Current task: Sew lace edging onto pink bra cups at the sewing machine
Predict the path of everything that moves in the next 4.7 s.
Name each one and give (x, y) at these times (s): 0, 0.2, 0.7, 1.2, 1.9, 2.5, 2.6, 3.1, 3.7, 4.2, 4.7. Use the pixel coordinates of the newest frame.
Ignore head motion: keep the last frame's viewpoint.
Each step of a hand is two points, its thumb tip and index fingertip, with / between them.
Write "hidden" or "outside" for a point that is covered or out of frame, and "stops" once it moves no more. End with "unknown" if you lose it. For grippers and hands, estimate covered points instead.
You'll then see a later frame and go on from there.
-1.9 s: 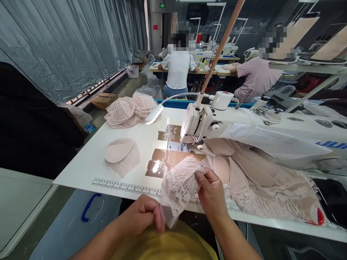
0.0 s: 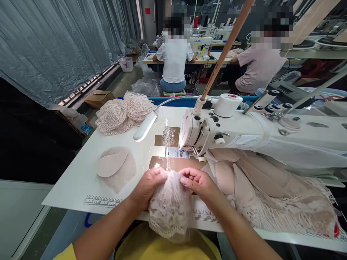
pink bra cup with lace: (170, 204) (143, 171) (164, 159) (164, 159) (164, 152) (168, 158) (169, 171) (173, 188) (168, 178) (164, 169) (163, 168)
left hand: (167, 174)/(161, 180) (136, 153)/(133, 159) (174, 170)/(177, 174) (180, 164)/(180, 166) (179, 158)/(182, 156) (168, 166)/(177, 161) (169, 179)/(180, 178) (179, 180)/(184, 172) (173, 166)/(182, 158) (169, 169)/(178, 166) (174, 175)/(179, 174)
right hand: (182, 178)/(180, 179) (194, 175)/(190, 173) (191, 167)/(182, 168) (189, 168)/(180, 163) (191, 169)/(180, 160) (192, 168)/(181, 162) (191, 168)/(181, 164) (192, 169)/(182, 163) (188, 165)/(181, 158) (194, 167)/(185, 165) (195, 180)/(184, 177)

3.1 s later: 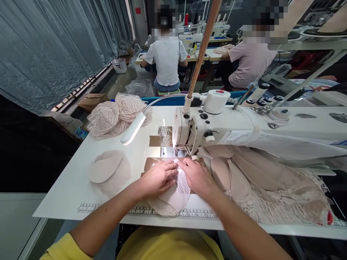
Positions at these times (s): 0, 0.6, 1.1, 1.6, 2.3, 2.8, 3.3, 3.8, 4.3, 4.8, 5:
pink bra cup with lace: (169, 189) (164, 179) (160, 170) (158, 170) (158, 165) (157, 154) (156, 149) (155, 149) (162, 168) stops
left hand: (175, 180)/(180, 172) (169, 167)/(177, 157) (164, 171)/(173, 167) (170, 176)/(175, 174) (167, 172)/(176, 166) (169, 163)/(177, 162) (167, 157)/(177, 154) (166, 156)/(176, 153) (167, 163)/(164, 164) (171, 171)/(175, 160) (171, 170)/(176, 159)
right hand: (188, 169)/(178, 163) (184, 165)/(177, 158) (189, 167)/(180, 164) (191, 180)/(180, 177) (191, 178)/(181, 177) (186, 168)/(178, 164) (186, 165)/(176, 158) stops

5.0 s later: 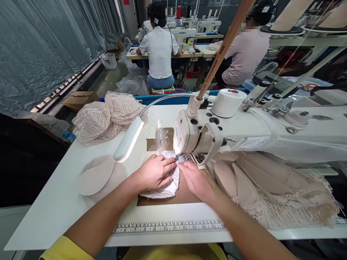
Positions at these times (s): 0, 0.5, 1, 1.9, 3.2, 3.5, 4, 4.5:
pink bra cup with lace: (162, 176) (162, 166) (161, 161) (159, 158) stops
left hand: (172, 177)/(176, 164) (170, 171)/(176, 164) (172, 169)/(177, 164) (172, 174)/(178, 169) (173, 170)/(171, 172) (173, 170)/(171, 172) (173, 172)/(173, 172) (174, 173)/(173, 173)

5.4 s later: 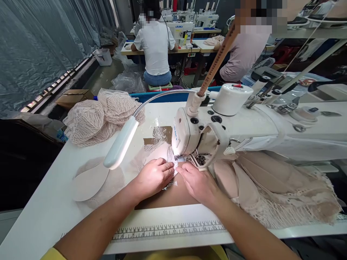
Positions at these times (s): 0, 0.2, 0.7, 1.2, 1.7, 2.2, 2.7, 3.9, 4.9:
pink bra cup with lace: (156, 157) (155, 155) (157, 154) (157, 153) (154, 148) (152, 143) (142, 147) (138, 145) (138, 145)
pink bra cup with lace: (95, 183) (95, 183) (95, 183) (95, 183) (95, 183) (95, 183) (95, 183) (168, 197) (170, 192)
left hand: (174, 174)/(175, 172) (174, 173)/(176, 168) (172, 179)/(177, 175) (173, 176)/(177, 170) (170, 167)/(173, 159) (161, 157)/(163, 148) (133, 157)/(127, 140) (169, 172)/(172, 163) (174, 179)/(176, 173)
right hand: (187, 173)/(177, 170) (187, 173)/(176, 168) (186, 170)/(177, 165) (187, 173)/(177, 166) (186, 172)/(175, 164) (184, 172)/(176, 167) (184, 172)/(176, 168) (179, 182)/(183, 186) (179, 176)/(175, 167)

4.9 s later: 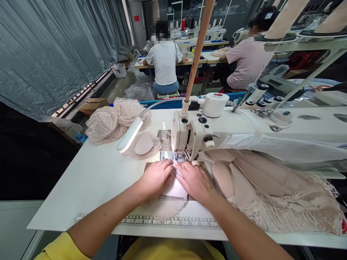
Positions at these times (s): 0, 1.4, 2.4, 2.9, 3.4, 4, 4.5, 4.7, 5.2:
pink bra cup with lace: (169, 188) (163, 179) (161, 174) (162, 170) (162, 166) (161, 160) stops
left hand: (173, 175)/(175, 170) (172, 178)/(175, 170) (169, 172)/(178, 167) (169, 169)/(178, 163) (168, 168)/(177, 162) (170, 168)/(175, 160) (171, 169)/(177, 164) (172, 170)/(177, 164) (172, 173)/(176, 164)
right hand: (179, 174)/(175, 165) (186, 171)/(177, 170) (183, 168)/(176, 164) (184, 167)/(177, 162) (185, 168)/(176, 163) (183, 169)/(175, 163) (187, 172)/(176, 165) (187, 170)/(176, 162) (183, 178)/(175, 178)

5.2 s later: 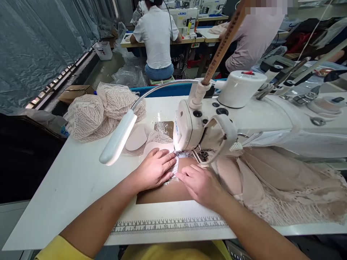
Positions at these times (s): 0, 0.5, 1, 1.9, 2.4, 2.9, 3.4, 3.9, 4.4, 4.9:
pink bra cup with lace: (160, 155) (160, 154) (159, 151) (156, 148) (156, 148) (161, 170) (161, 168) (161, 163) (157, 154) (155, 149)
left hand: (174, 173)/(178, 162) (174, 171)/(179, 162) (172, 166)/(179, 162) (172, 162)/(175, 153) (172, 163)/(174, 153) (171, 172)/(170, 171) (172, 172)/(180, 163) (172, 171)/(180, 162) (166, 162)/(175, 155) (168, 159)/(171, 150)
right hand: (186, 178)/(177, 177) (189, 178)/(182, 179) (189, 169)/(178, 162) (187, 166)/(177, 159) (186, 167)/(178, 160) (190, 164)/(180, 160) (191, 166)/(181, 163) (189, 176)/(181, 175) (187, 168)/(177, 161) (188, 165)/(177, 160)

